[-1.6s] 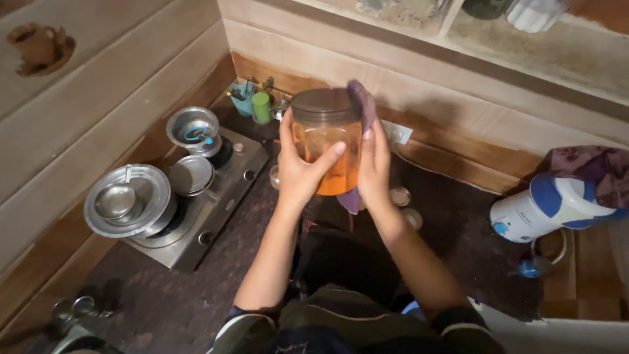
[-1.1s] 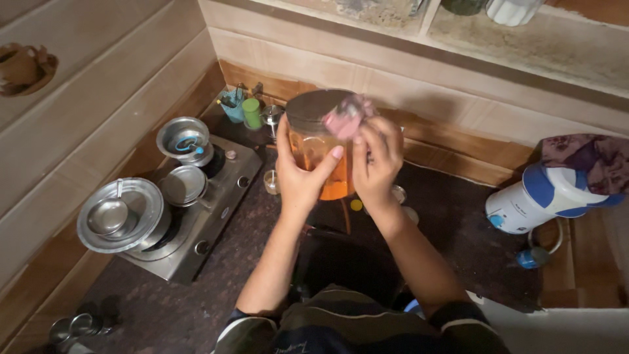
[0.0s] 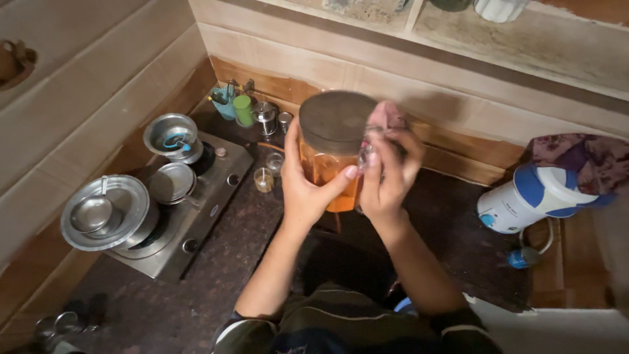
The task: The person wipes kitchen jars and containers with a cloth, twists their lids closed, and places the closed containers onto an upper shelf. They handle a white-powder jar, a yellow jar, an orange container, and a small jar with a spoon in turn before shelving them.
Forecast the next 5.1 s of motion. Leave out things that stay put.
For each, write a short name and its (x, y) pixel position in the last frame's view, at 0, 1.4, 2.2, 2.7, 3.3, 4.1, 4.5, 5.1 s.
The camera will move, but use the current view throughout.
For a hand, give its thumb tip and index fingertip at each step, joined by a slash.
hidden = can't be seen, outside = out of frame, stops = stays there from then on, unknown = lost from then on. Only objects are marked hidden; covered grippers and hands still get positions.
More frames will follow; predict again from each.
orange jar with dark lid: (334, 150) (303, 132) (314, 130) (391, 160) (469, 115) outside outside outside
purple and pink wiping cloth: (381, 128) (331, 143) (357, 128) (375, 230) (455, 213) (591, 114) (617, 83) (617, 77)
left hand: (352, 168)/(302, 114) (299, 140)/(271, 96) (325, 160)/(294, 103) (388, 175)/(371, 103) (477, 128)/(451, 81) (491, 57)/(487, 49) (487, 45)/(489, 46) (487, 45)/(488, 49)
right hand: (375, 154)/(372, 137) (328, 161)/(330, 128) (360, 143)/(364, 108) (402, 144)/(382, 140) (505, 182)/(489, 184) (593, 59)/outside (581, 20)/outside (581, 2)/outside

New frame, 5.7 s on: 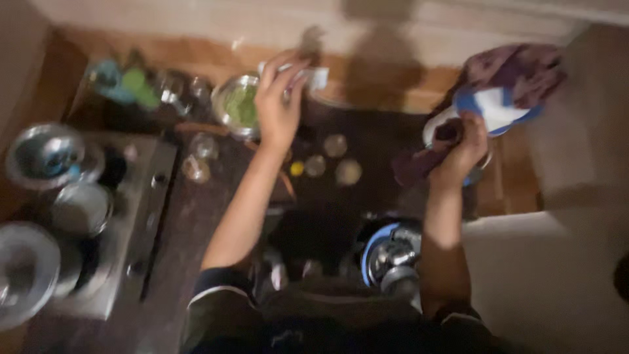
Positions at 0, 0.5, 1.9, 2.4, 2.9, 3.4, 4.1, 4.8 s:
purple and pink wiping cloth: (425, 159) (324, 236) (343, 256) (332, 242) (316, 242) (254, 147) (237, 155) (237, 155)
small clear jar of tan powder: (196, 169) (196, 169) (196, 169) (196, 169) (196, 169) (196, 169) (183, 147) (148, 194)
small white plastic spoon: (197, 162) (197, 162) (197, 162) (197, 162) (197, 162) (197, 162) (181, 144) (129, 186)
dark plastic stool: (310, 241) (310, 241) (311, 238) (304, 240) (299, 243) (304, 215) stops
left hand: (301, 80)/(303, 65) (211, 276)/(208, 277) (269, 233)/(269, 241) (255, 252)/(262, 262) (244, 265)/(245, 264) (219, 212)/(216, 216) (198, 149)/(173, 148) (171, 202)/(132, 184)
right hand: (472, 121)/(463, 119) (336, 195)/(332, 196) (346, 229)/(343, 232) (327, 214)/(328, 218) (302, 220)/(304, 223) (251, 163)/(243, 162) (257, 166)/(251, 160) (193, 214)/(196, 164)

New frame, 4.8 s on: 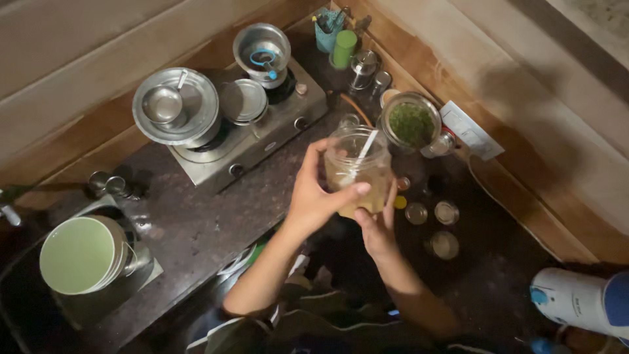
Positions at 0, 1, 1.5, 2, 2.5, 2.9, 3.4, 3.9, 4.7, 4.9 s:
small clear jar of tan powder: (358, 172) (354, 246) (351, 234) (346, 235) (350, 234) (334, 218) (307, 148) (279, 134) (291, 148) (302, 162)
small white plastic spoon: (361, 157) (351, 237) (338, 275) (342, 256) (360, 243) (326, 224) (302, 149) (283, 130) (295, 144) (309, 161)
left hand: (361, 190)/(336, 147) (361, 245)/(344, 175) (346, 252)/(345, 174) (349, 254)/(345, 180) (353, 255)/(349, 181) (342, 246)/(333, 175) (324, 182)/(296, 129) (296, 158)/(265, 129) (309, 174)/(278, 135) (319, 188)/(292, 140)
right hand: (361, 213)/(383, 167) (406, 195)/(423, 158) (380, 233)/(360, 213) (410, 272)/(388, 225) (406, 262)/(389, 227) (375, 252)/(358, 226) (326, 150)/(319, 145) (341, 154)/(356, 147) (349, 152)/(351, 138) (358, 165)/(373, 122)

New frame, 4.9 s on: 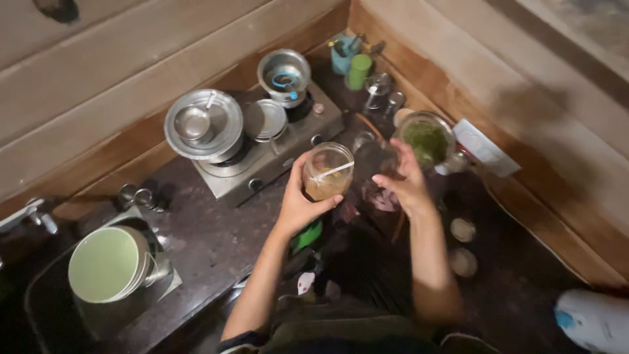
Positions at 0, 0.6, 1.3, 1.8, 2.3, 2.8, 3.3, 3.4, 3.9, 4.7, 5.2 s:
small clear jar of tan powder: (327, 172) (382, 207) (402, 219) (411, 223) (413, 206) (403, 213) (402, 213) (402, 212) (397, 217) (398, 217) (391, 239)
small white plastic spoon: (334, 171) (391, 207) (421, 220) (436, 221) (429, 217) (423, 214) (417, 211) hidden hidden hidden hidden
dark translucent jar lid: (378, 164) (438, 198) (426, 219) (440, 221) (436, 195) (421, 198) (421, 213) (422, 205) (415, 223) (414, 208) (415, 234)
left hand: (340, 199)/(315, 153) (384, 240)/(374, 176) (408, 258)/(394, 177) (416, 261)/(403, 177) (413, 249)/(396, 170) (409, 250)/(396, 174) (405, 246)/(387, 172) (405, 249)/(391, 174) (401, 252)/(387, 179) (402, 256)/(393, 182) (378, 264)/(397, 197)
right hand: (376, 179)/(390, 139) (409, 244)/(433, 166) (425, 272)/(401, 185) (459, 259)/(406, 190) (423, 234)/(414, 155) (396, 215)/(418, 160) (423, 247)/(388, 186) (409, 239)/(397, 178) (421, 268)/(386, 191) (396, 238)/(405, 182) (420, 282)/(377, 203)

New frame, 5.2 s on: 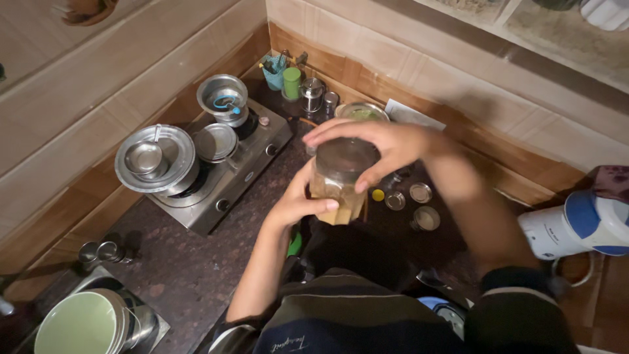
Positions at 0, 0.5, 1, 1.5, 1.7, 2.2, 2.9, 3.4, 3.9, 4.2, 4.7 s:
purple and pink wiping cloth: hidden hidden hidden (341, 180) (341, 180) (341, 165) (326, 168) (327, 201) (307, 218) (301, 212) (305, 202)
small clear jar of tan powder: (340, 184) (328, 163) (328, 168) (301, 177) (284, 189) (277, 200) (304, 165) (298, 162) (276, 151) (273, 149) (279, 151)
dark translucent jar lid: (346, 158) (329, 144) (330, 146) (299, 166) (277, 178) (271, 192) (298, 148) (292, 143) (259, 122) (262, 123) (267, 122)
left hand: (335, 205)/(336, 152) (344, 183)/(311, 135) (332, 190)/(322, 142) (318, 183)/(287, 164) (296, 192)/(266, 185) (285, 198)/(263, 196) (304, 177)/(289, 155) (297, 173)/(285, 150) (258, 158)/(259, 134) (268, 161)/(247, 134) (263, 159)/(259, 131)
right hand: (360, 193)/(312, 145) (324, 166)/(306, 133) (331, 166)/(308, 128) (328, 142)/(317, 135) (343, 166)/(342, 167) (344, 180)/(342, 178) (315, 175)/(311, 152) (326, 182)/(318, 163) (317, 194)/(307, 187) (313, 187)/(299, 173) (323, 168)/(325, 160)

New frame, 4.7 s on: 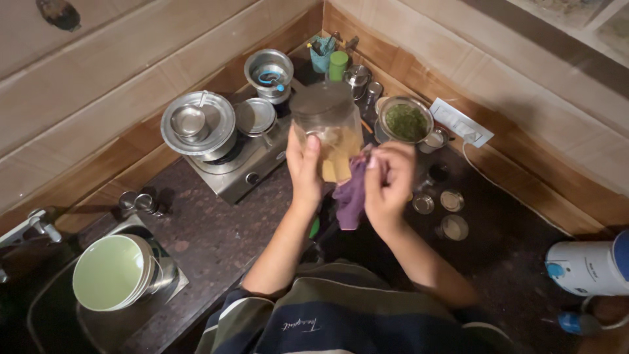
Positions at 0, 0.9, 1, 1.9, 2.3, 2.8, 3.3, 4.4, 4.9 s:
purple and pink wiping cloth: (352, 189) (345, 182) (355, 177) (349, 148) (384, 135) (345, 149) (364, 158) (373, 167) (397, 139)
small clear jar of tan powder: (329, 132) (330, 134) (336, 139) (346, 150) (355, 137) (339, 132) (347, 140) (349, 141) (362, 156)
dark translucent jar lid: (322, 100) (324, 106) (336, 112) (348, 121) (357, 110) (338, 106) (347, 114) (349, 119) (364, 131)
left hand: (313, 137)/(311, 109) (309, 139)/(299, 110) (318, 142)/(310, 113) (337, 151)/(325, 120) (327, 138)/(326, 109) (323, 125)/(319, 105) (323, 130)/(335, 114) (324, 135)/(336, 114) (331, 135)/(355, 123)
right hand: (371, 158)/(376, 150) (351, 177)/(363, 142) (372, 162)/(377, 124) (362, 171)/(353, 156) (389, 134)/(386, 95) (346, 168)/(338, 148) (374, 170)/(368, 154) (360, 190)/(375, 158) (404, 156)/(399, 109)

